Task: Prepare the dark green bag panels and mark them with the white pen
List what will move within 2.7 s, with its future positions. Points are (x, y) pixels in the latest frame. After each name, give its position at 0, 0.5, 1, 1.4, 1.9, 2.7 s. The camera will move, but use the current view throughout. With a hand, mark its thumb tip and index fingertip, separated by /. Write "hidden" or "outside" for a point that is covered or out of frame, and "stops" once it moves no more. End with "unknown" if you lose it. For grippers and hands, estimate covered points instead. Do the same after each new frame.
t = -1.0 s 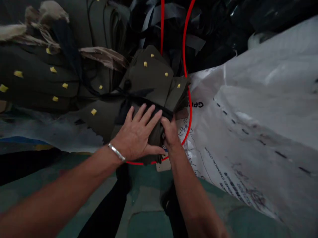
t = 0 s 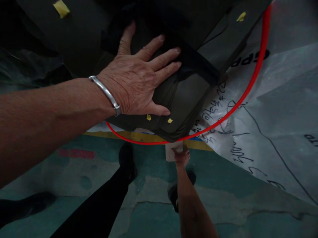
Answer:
curved dark green panel with pale underside: (173, 150) (158, 189) hidden hidden outside hidden
left hand: (167, 110)/(178, 63) (170, 111)/(179, 67) (172, 113)/(180, 67) (172, 114)/(176, 78) (169, 115)/(173, 75) (172, 114)/(186, 60)
right hand: (177, 148)/(183, 148) (163, 187)/(164, 183) unknown

